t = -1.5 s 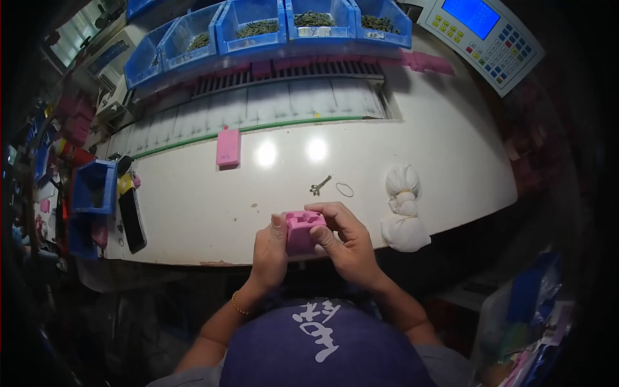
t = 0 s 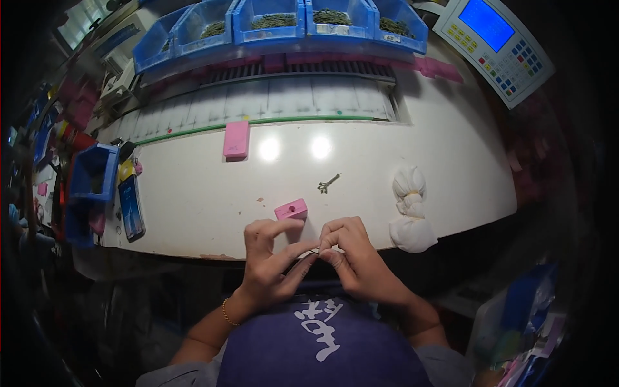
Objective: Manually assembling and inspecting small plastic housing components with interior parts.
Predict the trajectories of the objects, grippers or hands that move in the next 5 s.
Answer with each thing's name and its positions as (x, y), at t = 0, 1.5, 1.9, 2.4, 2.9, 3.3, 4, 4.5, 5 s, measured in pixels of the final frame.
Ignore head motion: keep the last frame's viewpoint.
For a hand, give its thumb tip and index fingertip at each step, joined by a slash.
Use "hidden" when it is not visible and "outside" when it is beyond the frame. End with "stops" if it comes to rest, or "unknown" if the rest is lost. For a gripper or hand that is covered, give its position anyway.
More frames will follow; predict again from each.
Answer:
pink rubber mold block: (291, 212) (310, 237) (290, 233) (304, 245) (280, 226) (275, 220) (196, 197) (204, 103) (118, 120)
thin rubber band: (317, 252) (319, 232) (279, 229) (289, 225) (298, 222) (291, 222) (204, 199) hidden hidden
small dark green branched molded part: (328, 184) (328, 184) (328, 184) (328, 184) (328, 184) (328, 184) (328, 184) (328, 184) (340, 179)
left hand: (308, 258)/(312, 241) (302, 241)/(304, 225) (272, 234)/(276, 219) (306, 231)/(317, 219) (282, 225)/(285, 205) (297, 240)/(273, 187) (215, 205)/(195, 186) (209, 100)/(190, 92) (242, 206)/(241, 204)
right hand: (325, 256)/(327, 251) (316, 249)/(315, 222) (318, 254)/(308, 242) (331, 236)/(310, 229) (309, 233)/(302, 212) (307, 232)/(307, 218) (323, 230)/(318, 226) (327, 234)/(321, 226) (353, 183)/(350, 166)

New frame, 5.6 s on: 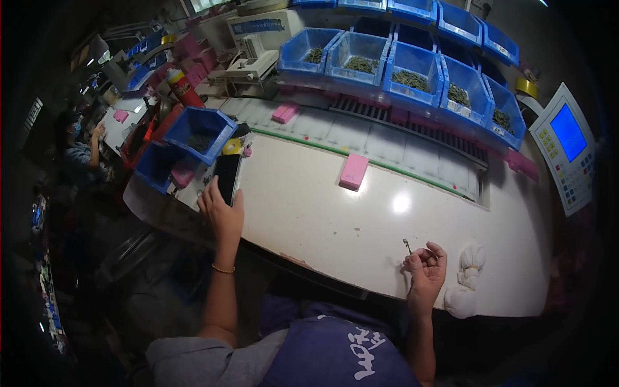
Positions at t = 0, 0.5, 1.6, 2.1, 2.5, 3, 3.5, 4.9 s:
pink rubber mold block: (353, 171) (353, 171) (353, 171) (353, 171) (353, 171) (353, 171) (353, 171) (390, 258)
small dark green branched molded part: (408, 248) (397, 247) (374, 250) (372, 244) (354, 221) (312, 176) hidden hidden
left hand: (241, 192)/(219, 176) (242, 191)/(224, 173) (374, 257)/(381, 260) (373, 251)/(378, 258) (349, 225)/(354, 236) (313, 184)/(314, 185) (304, 5)/(301, 8) (383, 274)/(390, 243)
right hand: (415, 256)/(427, 244) (405, 258)/(419, 242) (375, 266)/(381, 264) (353, 300)/(358, 297) (377, 282)/(380, 285) (373, 247)/(374, 249) (373, 248)/(375, 249) (387, 277)/(405, 250)

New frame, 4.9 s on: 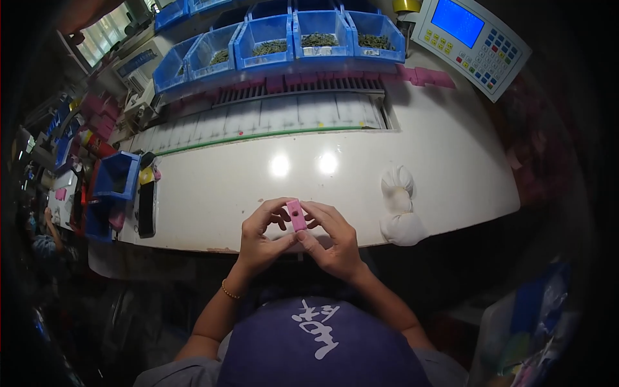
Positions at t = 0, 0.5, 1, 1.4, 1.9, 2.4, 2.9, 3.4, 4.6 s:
pink rubber mold block: (296, 216) (309, 226) (310, 233) (289, 216) (291, 219) (311, 226) (311, 222) (306, 237) (311, 236)
left hand: (300, 234)/(292, 202) (302, 240)/(306, 208) (301, 241)/(308, 209) (279, 216)/(294, 202) (296, 238)/(286, 202) (318, 245)/(313, 210) (297, 238)/(305, 206) (316, 247)/(314, 223) (311, 253)/(305, 214)
right hand: (300, 234)/(304, 202) (311, 227)/(309, 212) (310, 218)/(312, 211) (321, 209)/(310, 202) (310, 238)/(299, 223) (325, 239)/(317, 220) (312, 235)/(320, 216) (304, 242)/(314, 242) (318, 233)/(318, 199)

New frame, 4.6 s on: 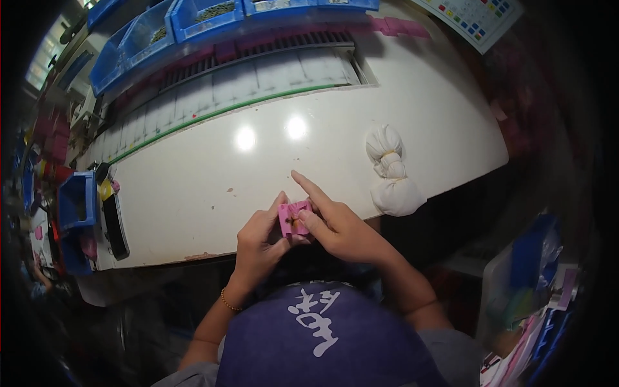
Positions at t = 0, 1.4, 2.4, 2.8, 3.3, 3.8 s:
pink rubber mold block: (295, 220) (282, 222) (274, 218) (263, 224) (281, 237) (281, 235)
small dark green branched molded part: hidden hidden (251, 211) (246, 203) (269, 216) (272, 212)
left hand: (298, 236)/(283, 194) (274, 219)/(265, 195) (216, 201)/(265, 185) (215, 184)/(273, 186) (239, 186)/(287, 192) (243, 186)/(290, 191)
right hand: (304, 217)/(296, 175) (299, 219)/(298, 175) (314, 226)/(313, 183) (297, 251)/(307, 192) (282, 208)/(269, 166) (288, 204)/(275, 159)

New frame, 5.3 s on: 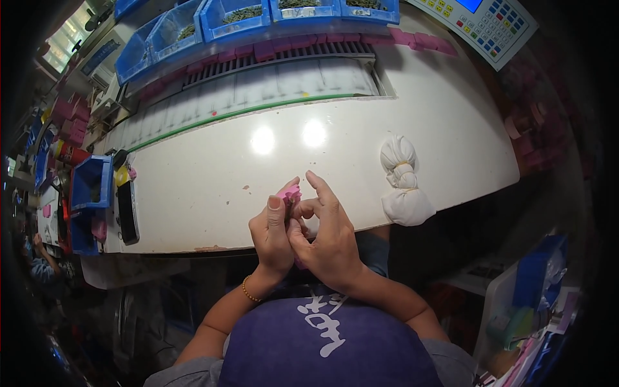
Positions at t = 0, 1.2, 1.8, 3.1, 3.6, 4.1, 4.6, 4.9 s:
pink rubber mold block: (291, 208) (280, 240) (255, 266) (240, 236) (239, 232) (235, 248) (242, 200) (291, 216)
white knotted cloth powder pouch: (403, 181) (403, 181) (403, 181) (403, 181) (332, 196) (305, 195) (373, 179) (399, 164)
left hand: (270, 196)/(295, 180) (269, 184)/(306, 194) (293, 192)/(307, 205) (251, 185)/(288, 188) (262, 182)/(299, 187) (265, 188)/(301, 191) (259, 176)/(295, 190) (294, 199)/(309, 201)
right hand: (297, 222)/(311, 173) (302, 218)/(297, 177) (299, 231)/(268, 193) (373, 158)/(371, 121) (351, 210)/(338, 184) (332, 220)/(308, 187) (365, 213)/(363, 176) (314, 217)/(312, 189)

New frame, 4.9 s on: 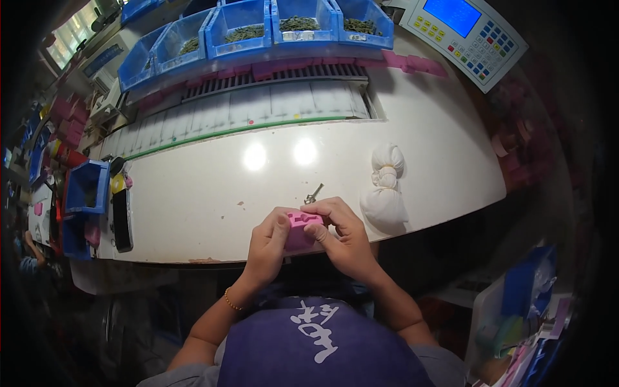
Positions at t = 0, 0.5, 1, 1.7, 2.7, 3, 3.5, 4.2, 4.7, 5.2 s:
pink rubber mold block: (303, 230) (308, 235) (240, 205) (118, 131) (118, 131) (118, 131) (118, 131) (118, 131) (118, 131) hidden
small dark green branched molded part: (313, 194) (313, 194) (312, 197) (323, 184) (278, 205) (270, 198) (247, 191) hidden hidden hidden
white knotted cloth powder pouch: (385, 185) (385, 185) (385, 185) (385, 185) (385, 185) (385, 185) (385, 185) (385, 185) (399, 162) (464, 130)
left hand: (287, 215)/(301, 218) (301, 242)/(303, 226) (243, 218)/(233, 191) (221, 140)/(213, 131) (283, 211)/(288, 218) (276, 205)/(283, 208) (249, 199)/(255, 201) (139, 85)/(138, 94) (188, 88)/(187, 83) (343, 91)/(349, 70)
right hand: (306, 233)/(304, 207) (311, 244)/(310, 224) (326, 198)/(324, 191) (332, 197)/(332, 189) (291, 228)/(294, 225) (284, 264)/(288, 265) (294, 259)/(309, 265) (336, 213)/(344, 223) (382, 184)/(382, 163) (435, 119)/(435, 109)

